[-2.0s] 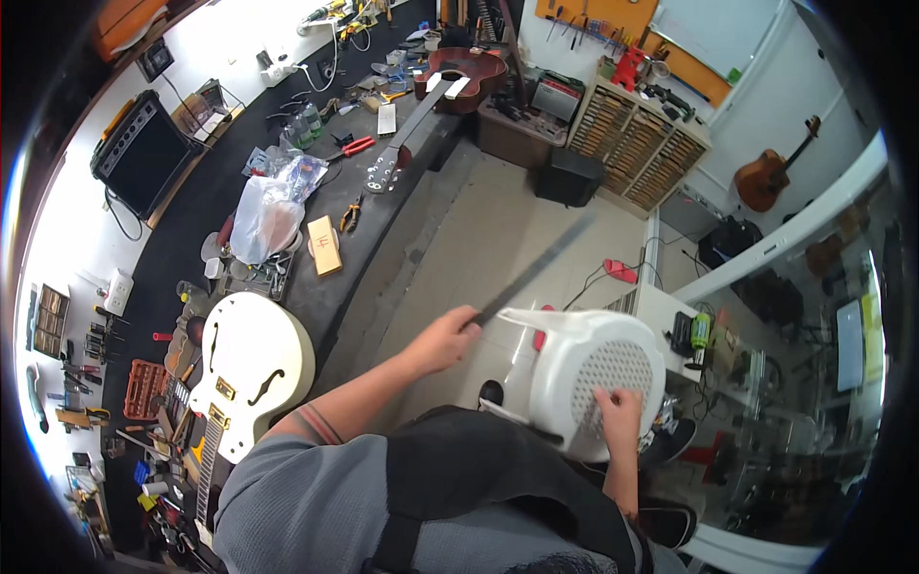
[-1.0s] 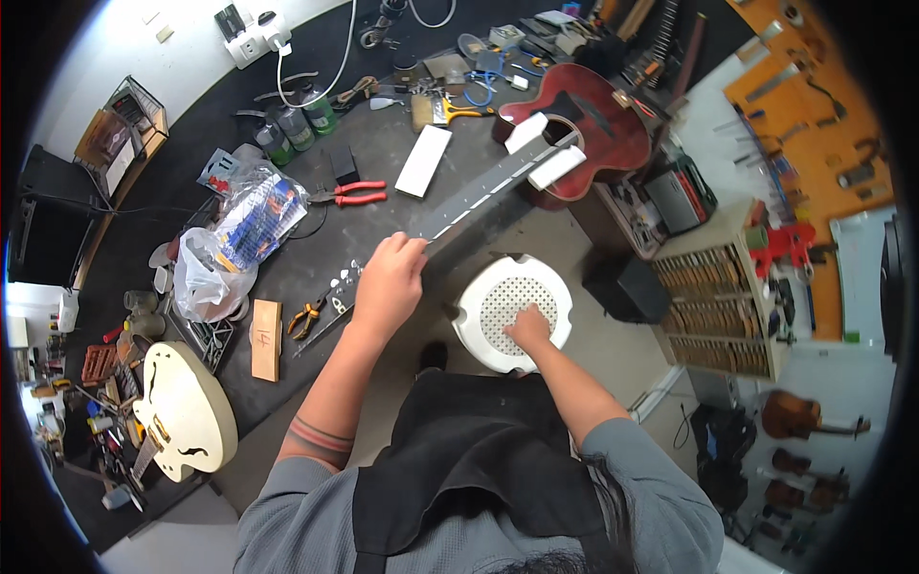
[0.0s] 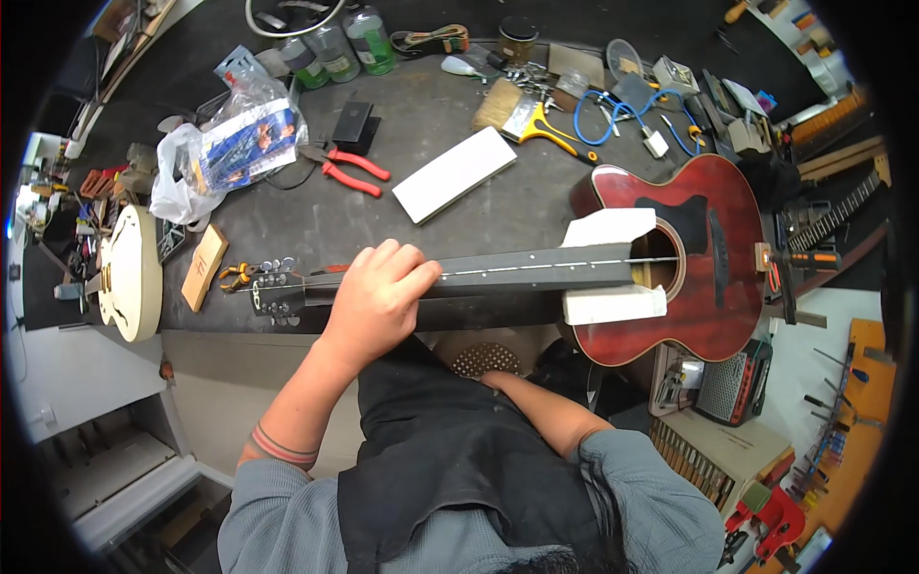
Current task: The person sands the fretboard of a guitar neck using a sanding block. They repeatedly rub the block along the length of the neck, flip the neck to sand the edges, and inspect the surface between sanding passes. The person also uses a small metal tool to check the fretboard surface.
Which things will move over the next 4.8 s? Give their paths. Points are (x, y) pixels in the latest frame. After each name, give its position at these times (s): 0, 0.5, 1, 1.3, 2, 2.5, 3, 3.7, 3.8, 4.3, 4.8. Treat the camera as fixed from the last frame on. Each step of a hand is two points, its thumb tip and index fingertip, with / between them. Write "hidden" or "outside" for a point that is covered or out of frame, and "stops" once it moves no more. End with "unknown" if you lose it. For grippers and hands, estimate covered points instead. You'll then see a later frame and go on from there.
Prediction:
long steel ruler: (467, 273) (459, 286) (464, 263) (459, 252) (419, 262) (436, 265) (450, 260) stops
left hand: (416, 283)/(428, 276) (426, 292)/(438, 285) (432, 273)/(443, 266) (436, 264)/(442, 258) (297, 277)/(296, 267) (291, 279)/(286, 272) (288, 280)/(282, 273) (289, 280)/(283, 274) (287, 279)/(282, 274) (295, 281)/(289, 275) (296, 283)/(290, 278)
right hand: (474, 380)/(478, 375) (473, 358)/(474, 352) (578, 395)/(559, 375) (598, 268)/(597, 252) (608, 251)/(609, 243) (627, 255)/(631, 250) (626, 257)/(626, 248) (627, 255)/(626, 246) (630, 255)/(630, 248) (638, 253)/(640, 248) (638, 251)/(639, 245)

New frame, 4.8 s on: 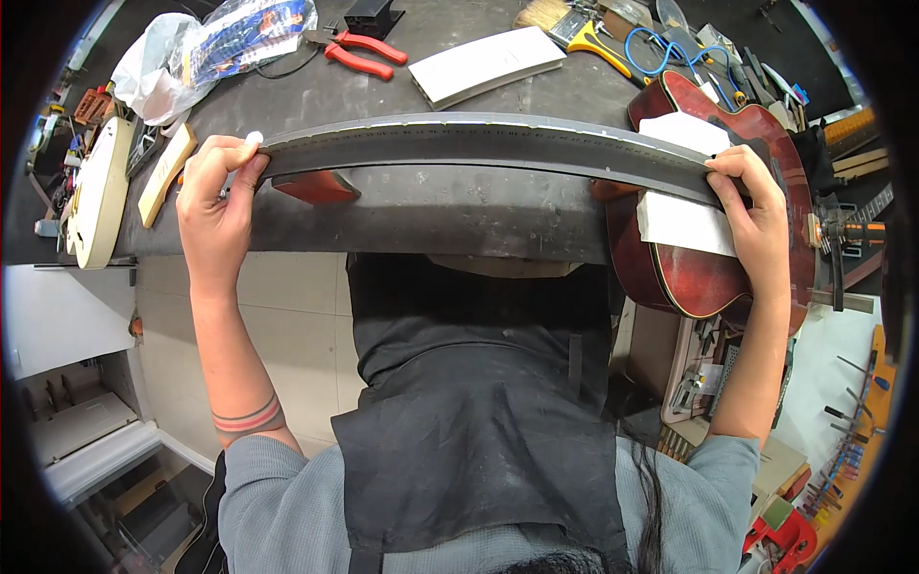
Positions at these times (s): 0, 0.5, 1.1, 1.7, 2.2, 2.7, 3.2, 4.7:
long steel ruler: (488, 125) (487, 124) (488, 126) (493, 117) outside (507, 15) (503, 18) (419, 15)
left hand: (260, 159)/(254, 148) (261, 157)/(255, 149) (259, 159)/(258, 150) (246, 142)/(252, 125) (266, 10)/outside (318, 20)/(321, 12) (328, 21)/(326, 27) unknown
right hand: (715, 179)/(717, 169) (716, 178)/(718, 170) (718, 179)/(718, 170) (724, 169)/(728, 161) (760, 68)/(757, 52) (675, 78)/(668, 71) (667, 61)/(660, 60) (529, 254)/(532, 244)

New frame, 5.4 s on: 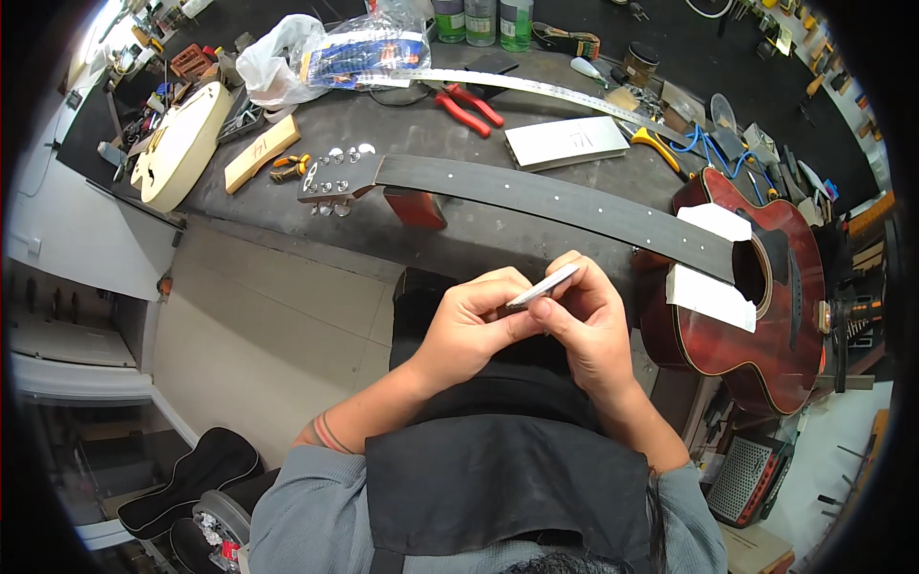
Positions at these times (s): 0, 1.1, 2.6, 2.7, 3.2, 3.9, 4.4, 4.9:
metal T-shaped radius gauge set: (541, 287) (506, 298) (523, 308) (523, 306) (527, 298) (486, 275) (428, 249) (348, 141)
left hand: (540, 321)/(548, 308) (490, 273)/(499, 269) (507, 293)/(504, 281) (507, 291)/(500, 280) (491, 301)/(481, 276) (429, 244)/(473, 236) (394, 240)/(412, 224) (338, 126)/(346, 126)
right hand: (536, 303)/(549, 297) (531, 318)/(535, 321) (562, 272)/(555, 281) (563, 272)/(556, 280) (573, 268)/(566, 281) (515, 312)/(531, 308) (545, 301)/(551, 284) (557, 292)/(557, 281)

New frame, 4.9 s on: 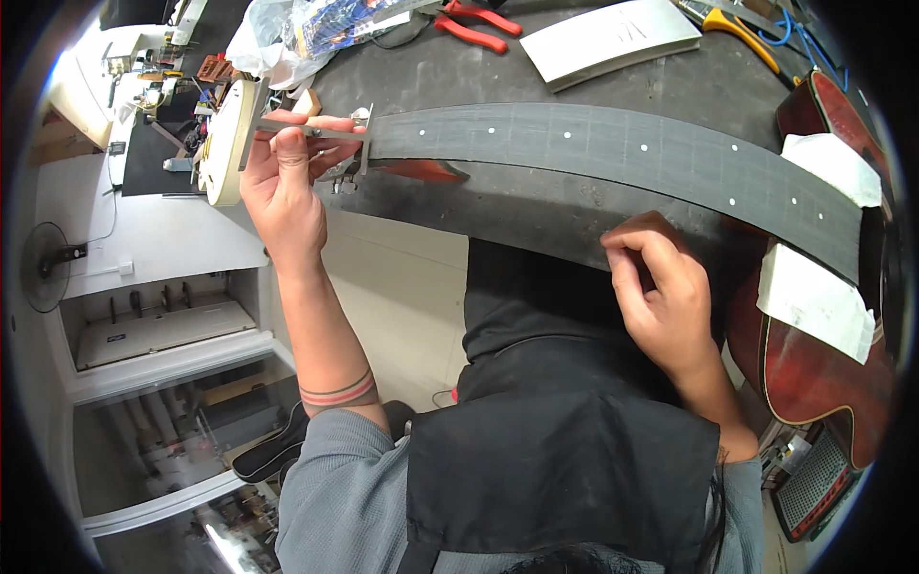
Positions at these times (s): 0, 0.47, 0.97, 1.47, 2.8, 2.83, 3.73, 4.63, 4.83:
metal T-shaped radius gauge set: (306, 132) (298, 143) (295, 150) (309, 141) (364, 127) (391, 124) (497, 142) (690, 383) (706, 491)
left hand: (282, 128)/(302, 115) (285, 128)/(301, 121) (285, 136)/(303, 132) (296, 122)/(318, 119) (353, 98)/(380, 91) (376, 90)/(400, 82) (534, 116)/(516, 101) (621, 358)/(634, 345) outside
right hand: (616, 253)/(612, 242) (613, 270)/(609, 251) (616, 270)/(609, 257) (617, 268)/(609, 254) (605, 278)/(600, 254) (603, 277)/(599, 254) (599, 285)/(593, 262) (713, 373)/(641, 232) (727, 443)/(628, 358)

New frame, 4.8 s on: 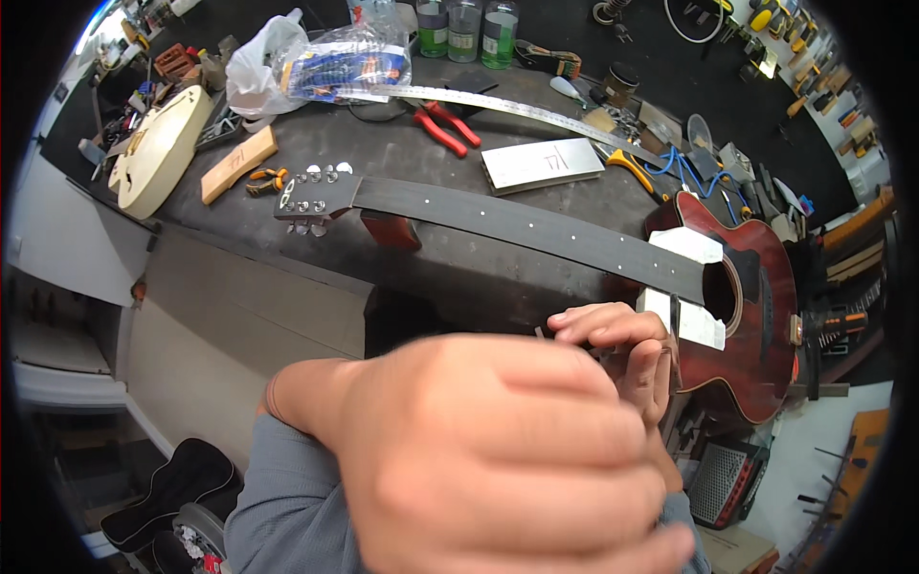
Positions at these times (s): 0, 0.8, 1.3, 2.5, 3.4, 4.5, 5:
metal T-shaped radius gauge set: (672, 342) (618, 132) (556, 133) (559, 147) stops
left hand: (601, 530)/(623, 518) (545, 414)/(529, 397) (388, 274)/(362, 251) (389, 236)/(377, 216) (408, 234)/(396, 231) (415, 255)/(380, 216) (419, 250)/(380, 209)
right hand: (664, 350)/(594, 339) (635, 147)/(641, 149) (579, 149)/(584, 144) (616, 209)/(609, 164) (560, 414)/(541, 377) (495, 310)/(481, 302) (494, 309)/(481, 304)

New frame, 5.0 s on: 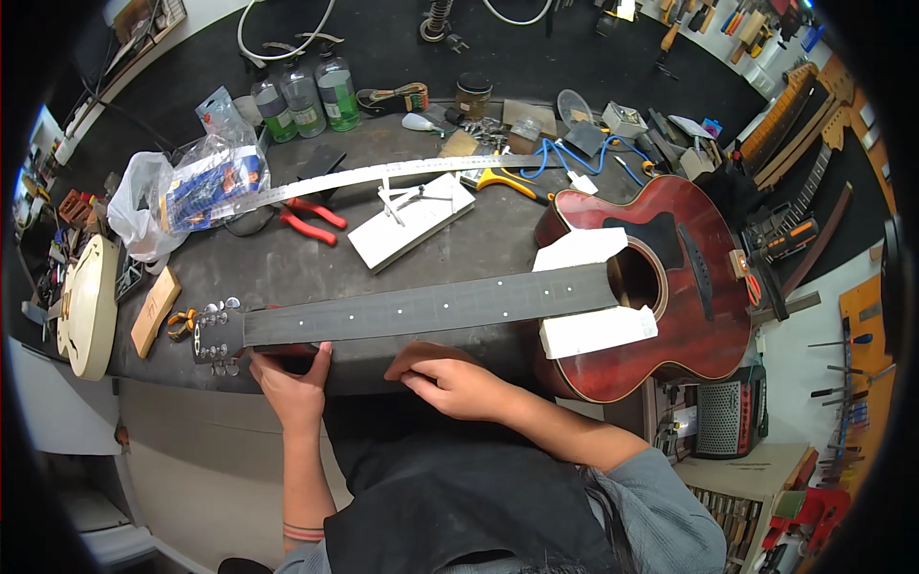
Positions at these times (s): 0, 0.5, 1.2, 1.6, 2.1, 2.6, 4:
orange-brown wooden neck rest block: (290, 353) (298, 351) (302, 350) (311, 348) (347, 415) (227, 253) (191, 254)
left hand: (322, 347)/(272, 326) (331, 343)/(279, 323) (337, 342)/(271, 319) (344, 346)/(278, 328) (363, 451)/(331, 389) (222, 263)/(229, 230) unknown
right hand: (406, 380)/(394, 379) (414, 375)/(402, 375) (417, 372)/(407, 373) (422, 367)/(409, 368) (414, 407)/(397, 349) (492, 350)/(457, 330) unknown

